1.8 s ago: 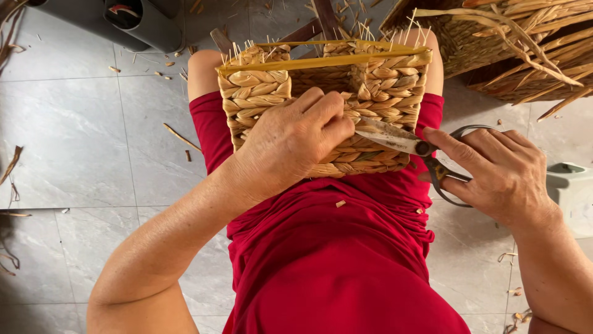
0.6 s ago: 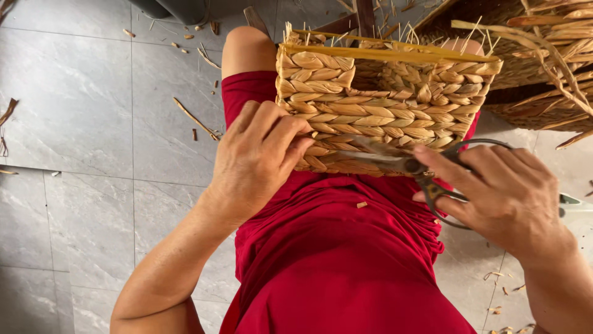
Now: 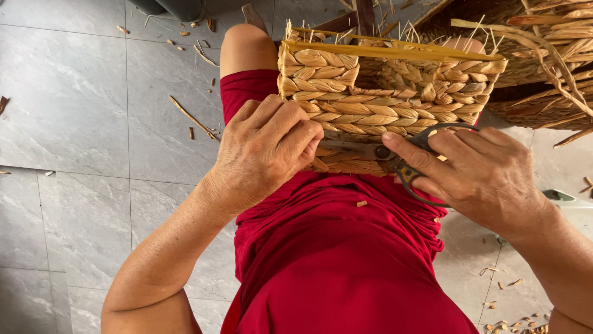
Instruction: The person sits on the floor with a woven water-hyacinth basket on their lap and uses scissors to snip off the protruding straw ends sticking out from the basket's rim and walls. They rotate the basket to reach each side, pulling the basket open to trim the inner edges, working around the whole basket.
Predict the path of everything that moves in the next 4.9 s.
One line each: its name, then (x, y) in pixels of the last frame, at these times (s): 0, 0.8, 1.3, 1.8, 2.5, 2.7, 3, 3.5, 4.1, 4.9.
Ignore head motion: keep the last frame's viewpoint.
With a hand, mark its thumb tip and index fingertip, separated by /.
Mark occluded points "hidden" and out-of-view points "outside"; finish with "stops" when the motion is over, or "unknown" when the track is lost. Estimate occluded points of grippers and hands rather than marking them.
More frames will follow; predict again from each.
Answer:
woven water-hyacinth basket: (385, 102) (390, 100) (386, 110) (395, 103) (395, 106) (375, 99) (357, 91) (351, 90) (395, 104) (392, 111)
large metal scissors: (383, 152) (488, 175) (495, 191) (463, 169) (475, 194) (455, 210) (442, 222) (433, 220) (411, 211) (529, 151)
left hand: (316, 129)/(312, 130) (381, 148)/(385, 139) (414, 152)/(418, 139) (414, 139)/(413, 140) (432, 174)/(460, 165) (467, 168)/(462, 164) (452, 152)/(448, 145) (441, 153)/(446, 143) (499, 152)/(492, 145) (282, 26)/(283, 71)
right hand: (418, 186)/(388, 140) (482, 208)/(503, 160) (481, 216)/(511, 178) (477, 193)/(480, 152) (451, 212)/(487, 182) (438, 236)/(453, 202) (428, 247)/(441, 211) (416, 241)/(431, 206) (396, 227)/(417, 198) (506, 165)/(527, 138)

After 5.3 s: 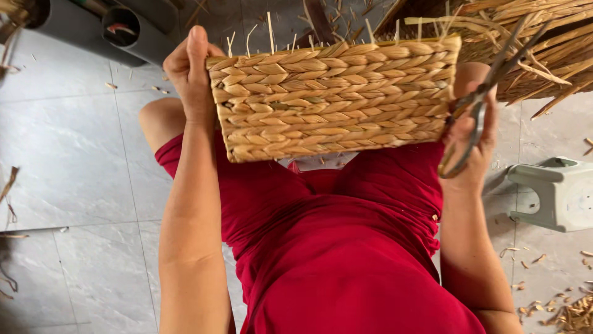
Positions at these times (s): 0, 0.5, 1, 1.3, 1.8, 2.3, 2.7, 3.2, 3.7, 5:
woven water-hyacinth basket: (334, 100) (321, 97) (322, 94) (325, 91) (327, 74) (330, 76) (328, 76) (327, 75) (328, 74) (322, 72)
large metal scissors: (482, 93) (455, 100) (464, 104) (469, 106) (534, 116) (442, 96) (440, 96) stops
left hand: (194, 17)/(219, 56) (211, 50)/(229, 65) (211, 43)/(222, 45) (287, 49)/(282, 47) (322, 33)/(319, 33) (309, 25)/(310, 21) (302, 24)/(303, 22) (311, 23)/(307, 19) (307, 28)/(312, 12) (209, 58)/(197, 43)
right hand: (461, 119)/(477, 86) (441, 109)/(445, 94) (440, 122)/(458, 98) (431, 119)/(459, 100) (493, 118)/(529, 105) (412, 110)/(440, 87) (409, 111)/(437, 88) stops

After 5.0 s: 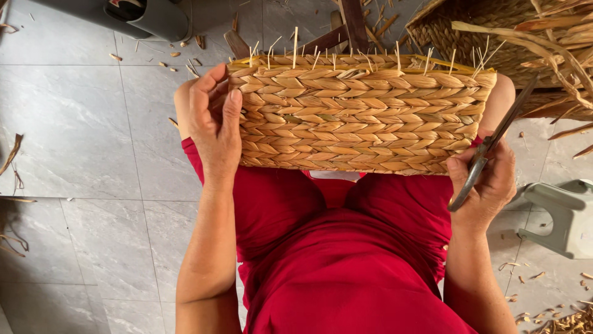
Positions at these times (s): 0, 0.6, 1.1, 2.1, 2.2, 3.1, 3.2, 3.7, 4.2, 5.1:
woven water-hyacinth basket: (359, 113) (357, 85) (356, 49) (366, 68) (366, 68) (366, 61) (365, 63) (365, 61) (364, 67) (373, 69)
large metal scissors: (485, 147) (499, 140) (519, 98) (509, 113) (509, 113) (430, 122) (424, 111) (425, 95) (424, 80) (496, 143)
left hand: (234, 91)/(221, 71) (223, 81)/(215, 60) (199, 23)/outside (341, 34)/(339, 29) (346, 32)/(341, 29) (364, 28)/(363, 13) (368, 29)/(367, 14) (358, 27)/(373, 22) (349, 20)/(375, 28) (384, 32)/(389, 34)
right hand: (449, 156)/(481, 143) (460, 147)/(476, 130) (470, 114)/(489, 97) (466, 127)/(482, 114) (468, 127)/(483, 113) (422, 159)/(444, 105) (424, 146)/(437, 92) (444, 145)/(435, 81) (452, 136)/(441, 72) (490, 181)/(514, 128)

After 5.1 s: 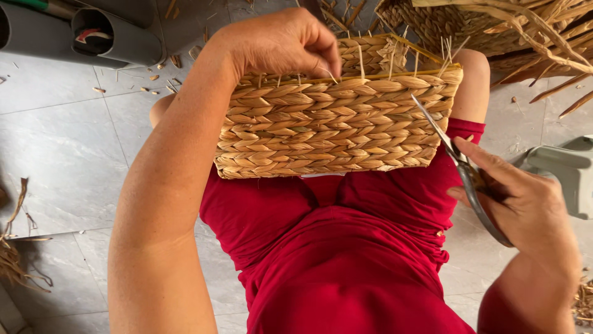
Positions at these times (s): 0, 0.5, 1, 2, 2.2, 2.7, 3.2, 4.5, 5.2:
woven water-hyacinth basket: (332, 111) (336, 117) (356, 127) (331, 120) (331, 120) (331, 119) (332, 122) (305, 113) (297, 113)
large metal scissors: (458, 158) (478, 162) (474, 181) (438, 174) (436, 175) (450, 190) (430, 178) (335, 91) (305, 81)
left hand: (335, 78)/(341, 77) (314, 111)/(324, 77) (333, 59)/(316, 47) (396, 174)/(393, 169) (399, 161)/(395, 163) (349, 225)/(365, 213) (331, 207)/(343, 191) (225, 59)/(217, 44) (249, 45)/(238, 49)
right hand: (458, 192)/(470, 144) (461, 181)/(477, 149) (453, 200)/(483, 168) (454, 194)/(440, 161) (454, 197)/(439, 163) (459, 203)/(456, 177) (433, 193)/(432, 162) (352, 139)/(340, 78) (335, 115)/(316, 71)

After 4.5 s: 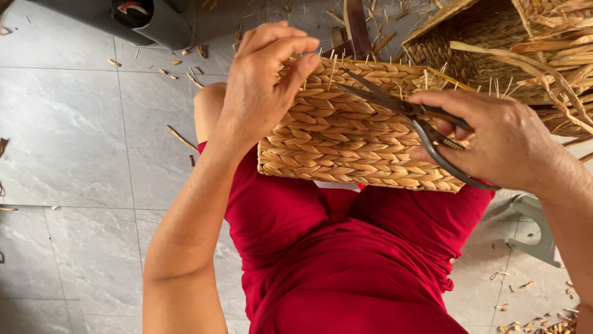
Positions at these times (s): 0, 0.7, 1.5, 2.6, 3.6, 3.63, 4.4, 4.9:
woven water-hyacinth basket: (372, 124) (363, 122) (361, 121) (370, 116) (368, 117) (368, 117) (374, 116) (376, 117)
large metal scissors: (408, 109) (371, 94) (344, 87) (433, 112) (397, 101) (397, 101) (423, 108) (417, 107)
left hand: (317, 58)/(313, 42) (339, 49)/(326, 52) (308, 61)/(298, 59) (332, 123)/(341, 104) (329, 122)/(344, 97) (330, 122)/(344, 97) (336, 124)/(353, 100) (337, 124)/(353, 99)
right hand: (415, 156)/(415, 97) (396, 131)/(382, 87) (351, 140)/(347, 76) (438, 169)/(445, 103) (396, 146)/(406, 91) (397, 146)/(405, 91) (424, 155)/(431, 97) (425, 148)/(429, 98)

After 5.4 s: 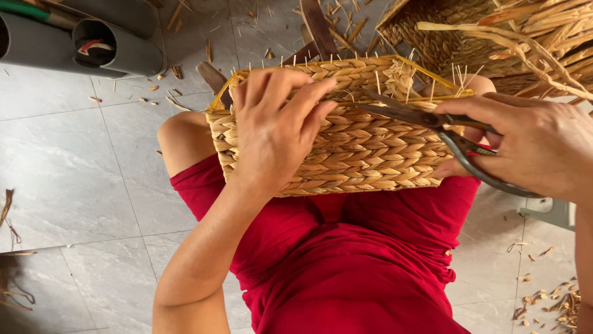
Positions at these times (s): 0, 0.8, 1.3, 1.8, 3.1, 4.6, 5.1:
woven water-hyacinth basket: (334, 128) (342, 128) (343, 127) (346, 128) (355, 128) (362, 130) (337, 135)
large metal scissors: (433, 121) (461, 123) (428, 110) (479, 127) (472, 115) (435, 174) (293, 176)
left hand: (331, 103)/(327, 87) (369, 79)/(355, 85) (393, 83)/(378, 81) (404, 77)/(394, 72) (441, 87)/(427, 85) (252, 81)/(242, 58) (243, 116)/(240, 109)
right hand: (435, 169)/(441, 108) (465, 179)/(468, 118) (437, 153)/(434, 98) (479, 181)/(488, 125) (475, 155)/(480, 106) (416, 192)/(441, 149) (315, 182)/(288, 158)

